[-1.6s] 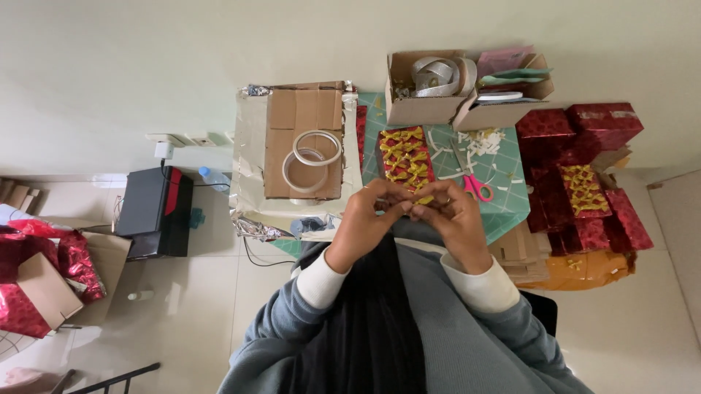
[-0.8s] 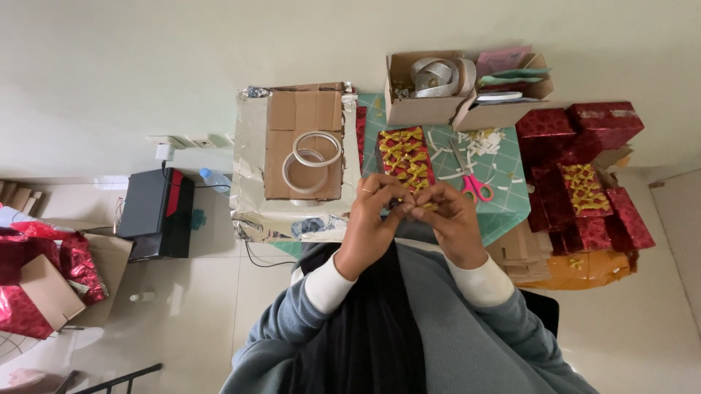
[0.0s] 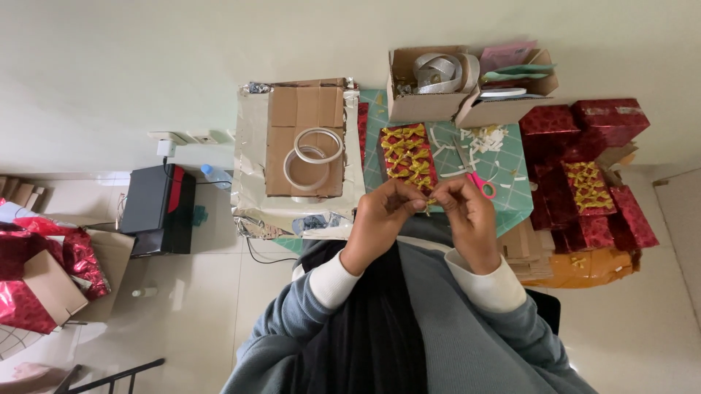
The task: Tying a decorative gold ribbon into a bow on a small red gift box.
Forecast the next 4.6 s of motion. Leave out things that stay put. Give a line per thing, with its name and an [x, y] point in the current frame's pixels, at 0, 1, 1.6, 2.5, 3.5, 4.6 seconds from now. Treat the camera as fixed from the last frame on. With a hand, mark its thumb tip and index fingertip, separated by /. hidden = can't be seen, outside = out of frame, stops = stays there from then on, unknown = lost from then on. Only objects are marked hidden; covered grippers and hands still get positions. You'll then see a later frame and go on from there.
small gold ribbon bow: [430, 202] [419, 198] [414, 193] [405, 150] stops
left hand: [419, 202]/[417, 199] [412, 207]/[407, 201] [411, 206]/[403, 200] [399, 157]/[402, 146] [405, 173]/[408, 161] [403, 164]/[390, 128]
right hand: [441, 194]/[439, 195] [422, 210]/[428, 204] [422, 206]/[420, 190] [416, 160]/[419, 153] [444, 156]/[447, 158] [415, 157]/[423, 127]

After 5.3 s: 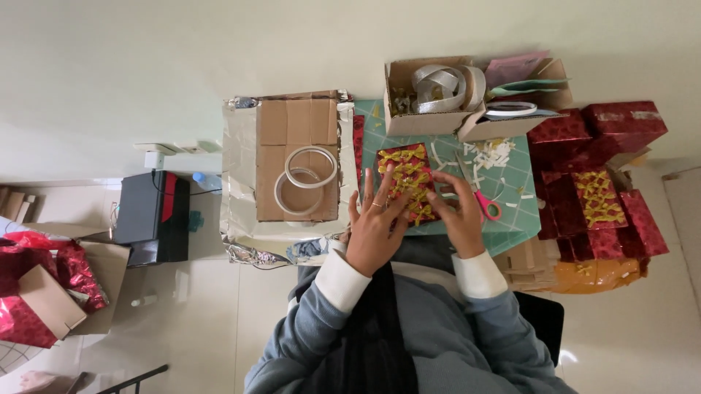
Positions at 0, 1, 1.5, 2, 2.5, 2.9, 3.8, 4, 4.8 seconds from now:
small gold ribbon bow: hidden hidden hidden hidden [401, 88] [408, 95] [432, 118] [431, 84] [451, 75]
loose silver ribbon: [439, 89] [439, 89] [439, 89] [439, 89] [439, 89] [439, 89] [430, 107] [434, 106] [435, 87]
left hand: [403, 215]/[410, 193] [393, 222]/[403, 200] [390, 228]/[401, 205] [389, 224]/[401, 206] [401, 107]/[394, 79] [406, 127]/[388, 85] [416, 128]/[417, 117] [409, 101]/[409, 92] [426, 88]/[422, 78]
right hand: [429, 195]/[434, 174] [422, 194]/[436, 179] [423, 199]/[419, 194] [423, 198]/[422, 192] [415, 83]/[406, 81] [404, 88]/[405, 90] [446, 114]/[447, 105] [455, 85]/[450, 73] [455, 68]/[443, 75]

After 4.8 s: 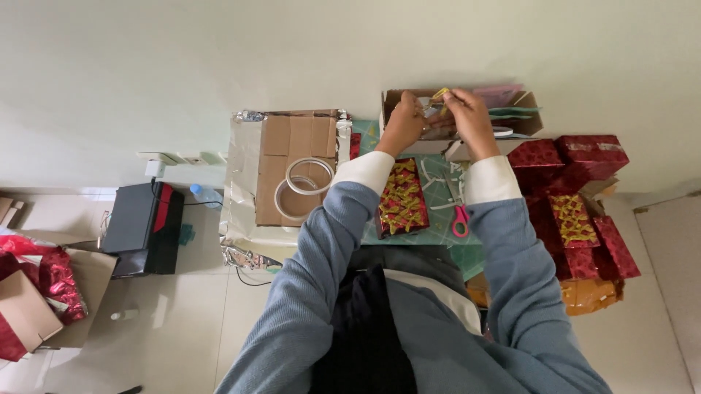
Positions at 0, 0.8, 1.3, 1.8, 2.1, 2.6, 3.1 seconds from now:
small gold ribbon bow: [441, 97] [437, 151] [429, 182] [449, 189] stops
pink-handled scissors: [458, 208] [458, 208] [458, 208] [458, 208] [468, 210] [478, 219] [465, 223]
left hand: [420, 111]/[416, 102] [415, 152]/[415, 142] [439, 196]/[438, 182] [455, 193]/[461, 189] [453, 194]/[457, 188] stops
right hand: [445, 92]/[435, 98] [454, 154]/[460, 156] [448, 186]/[450, 187] [459, 226]/[472, 216] [464, 223]/[480, 202] [460, 242]/[452, 213] [437, 244]/[442, 215]

